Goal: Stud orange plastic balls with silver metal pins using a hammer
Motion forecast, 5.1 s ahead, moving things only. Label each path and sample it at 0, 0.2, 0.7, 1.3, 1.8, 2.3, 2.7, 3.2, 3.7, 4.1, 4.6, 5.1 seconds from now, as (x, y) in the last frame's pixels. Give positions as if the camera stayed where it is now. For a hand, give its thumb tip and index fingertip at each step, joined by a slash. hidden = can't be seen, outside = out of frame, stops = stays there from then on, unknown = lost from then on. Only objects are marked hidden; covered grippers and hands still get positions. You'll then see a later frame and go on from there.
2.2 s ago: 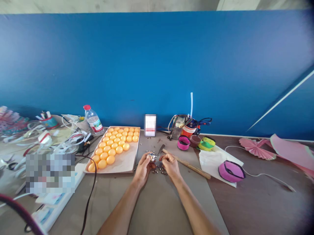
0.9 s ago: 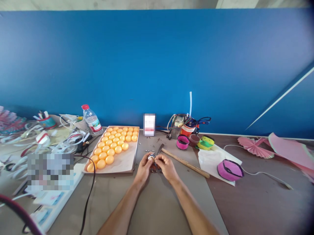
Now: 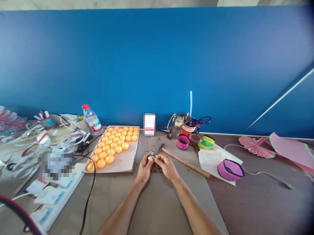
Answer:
left hand: (153, 158)/(153, 155) (154, 159)/(153, 155) (153, 159)/(153, 155) (155, 160)/(154, 156) (151, 157)/(153, 154) (149, 155)/(151, 154) (147, 155)/(152, 153) (147, 155)/(151, 152) (150, 156)/(152, 152) (151, 156)/(152, 153) (153, 158)/(152, 154) (150, 156)/(152, 153)
right hand: (155, 159)/(156, 162) (155, 160)/(157, 162) (156, 159)/(157, 163) (155, 161)/(158, 163) (161, 155)/(161, 156) (158, 164)/(156, 160) (159, 163)/(156, 164) (157, 158)/(157, 159) (156, 160)/(155, 161) (156, 160)/(155, 162) (156, 160)/(158, 160) (168, 154)/(167, 153)

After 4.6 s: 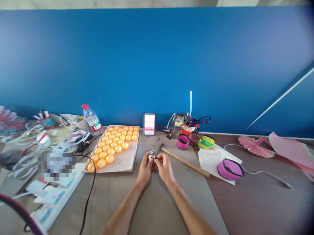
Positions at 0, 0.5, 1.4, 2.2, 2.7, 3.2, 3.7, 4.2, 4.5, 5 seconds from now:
silver pin-studded ball: (152, 157) (150, 155) (148, 155) (145, 155) (147, 155) (147, 156) stops
wooden-handled hammer: (183, 161) (183, 161) (183, 162) (175, 158) (175, 157) (176, 158) (172, 159) (175, 158) (174, 158) (180, 158)
left hand: (153, 157)/(152, 153) (150, 156)/(152, 152) (151, 158)/(148, 149) (150, 157)/(144, 151) (151, 158)/(146, 151) (150, 158)/(146, 151) (150, 159)/(146, 150) (151, 157)/(146, 151) (149, 156)/(145, 151) (145, 153)/(147, 155)
right hand: (156, 159)/(158, 159) (168, 153)/(167, 153) (174, 156)/(171, 152) (169, 155)/(165, 151) (169, 155)/(165, 152) (169, 157)/(165, 152) (167, 157)/(163, 154) (170, 156)/(166, 152) (169, 156)/(165, 152) (172, 153)/(169, 149)

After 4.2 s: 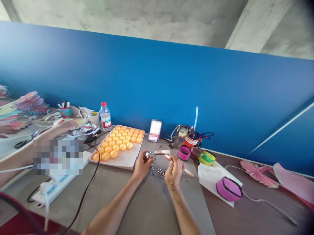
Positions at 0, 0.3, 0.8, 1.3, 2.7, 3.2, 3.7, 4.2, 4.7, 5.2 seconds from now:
wooden-handled hammer: (176, 163) (176, 163) (180, 165) (181, 167) (170, 164) (177, 163) (172, 163) (172, 163) (174, 164) (169, 164)
left hand: (153, 159)/(149, 153) (151, 157)/(148, 152) (148, 154)/(150, 156) (141, 151)/(149, 150) (144, 151)/(149, 158) (142, 151)/(149, 153) (143, 150)/(149, 156) (146, 152)/(150, 159) (141, 150)/(148, 159) (140, 150)/(147, 161)
right hand: (172, 161)/(168, 157) (170, 161)/(167, 157) (173, 160)/(171, 156) (174, 160)/(171, 157) (166, 161)/(162, 157) (172, 161)/(169, 156) (167, 161)/(163, 157) (166, 161)/(163, 157) (168, 161)/(165, 157) (165, 162)/(162, 158)

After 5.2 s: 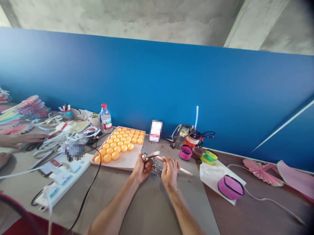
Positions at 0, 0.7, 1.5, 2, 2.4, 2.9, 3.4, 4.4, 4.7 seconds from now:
silver pin-studded ball: (145, 157) (147, 156) (164, 159) (163, 156) (161, 151) (150, 151) (142, 151) stops
wooden-handled hammer: (171, 164) (182, 164) (183, 167) (181, 168) stops
left hand: (142, 150)/(149, 162) (140, 151)/(149, 155) (157, 162)/(153, 154) (157, 161)/(152, 155) (147, 153)/(146, 150) (138, 154)/(137, 147) (130, 153)/(133, 149) (133, 149)/(133, 144) (134, 148)/(133, 144)
right hand: (167, 162)/(164, 158) (175, 160)/(173, 156) (174, 160)/(171, 157) (173, 161)/(169, 159) (171, 160)/(168, 158) (169, 160)/(166, 160) (169, 160)/(166, 159) (167, 160)/(163, 159) (167, 160)/(163, 159)

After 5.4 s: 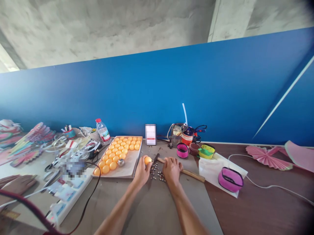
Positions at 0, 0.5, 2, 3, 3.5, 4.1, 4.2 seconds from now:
wooden-handled hammer: (179, 168) (178, 167) (186, 169) stops
orange plastic ball: (148, 161) (147, 158) (151, 149) (150, 165) (148, 169) (151, 158) (152, 155)
left hand: (149, 162)/(148, 158) (149, 161)/(148, 158) (152, 152)/(151, 148) (152, 170)/(153, 163) (151, 174)/(151, 170) (153, 161)/(153, 158) (154, 158)/(154, 156)
right hand: (167, 162)/(165, 160) (172, 165)/(168, 162) (179, 164)/(177, 160) (177, 163)/(176, 160) (158, 163)/(156, 160) (174, 155)/(169, 156) (176, 155)/(170, 156)

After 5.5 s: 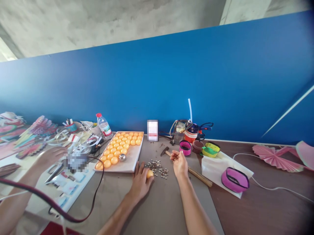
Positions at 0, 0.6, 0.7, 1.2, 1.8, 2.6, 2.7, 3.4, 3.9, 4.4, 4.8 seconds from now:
orange plastic ball: (150, 174) (146, 168) (147, 166) (147, 157) (152, 161) (145, 161) (145, 161) stops
pile of silver pins: (158, 168) (158, 168) (158, 168) (158, 168) (158, 168) (158, 168) (158, 168) (158, 168) (158, 168) (155, 166) (151, 164)
left hand: (151, 177)/(151, 171) (148, 167)/(147, 165) (149, 167)/(148, 164) (149, 157)/(148, 156) (153, 162)/(154, 159) (144, 161)/(149, 160) (144, 161)/(148, 160) (146, 160)/(148, 157) (146, 159)/(148, 156) (145, 159)/(147, 156) (144, 157)/(146, 156)
right hand: (182, 151)/(174, 152) (181, 151)/(174, 152) (181, 151)/(174, 152) (179, 151)/(173, 152) (179, 151)/(173, 152) (176, 153)/(167, 152) (183, 153)/(175, 151) (173, 155)/(173, 155) (180, 180)/(186, 172) (155, 173)/(161, 164) (150, 166)/(152, 155)

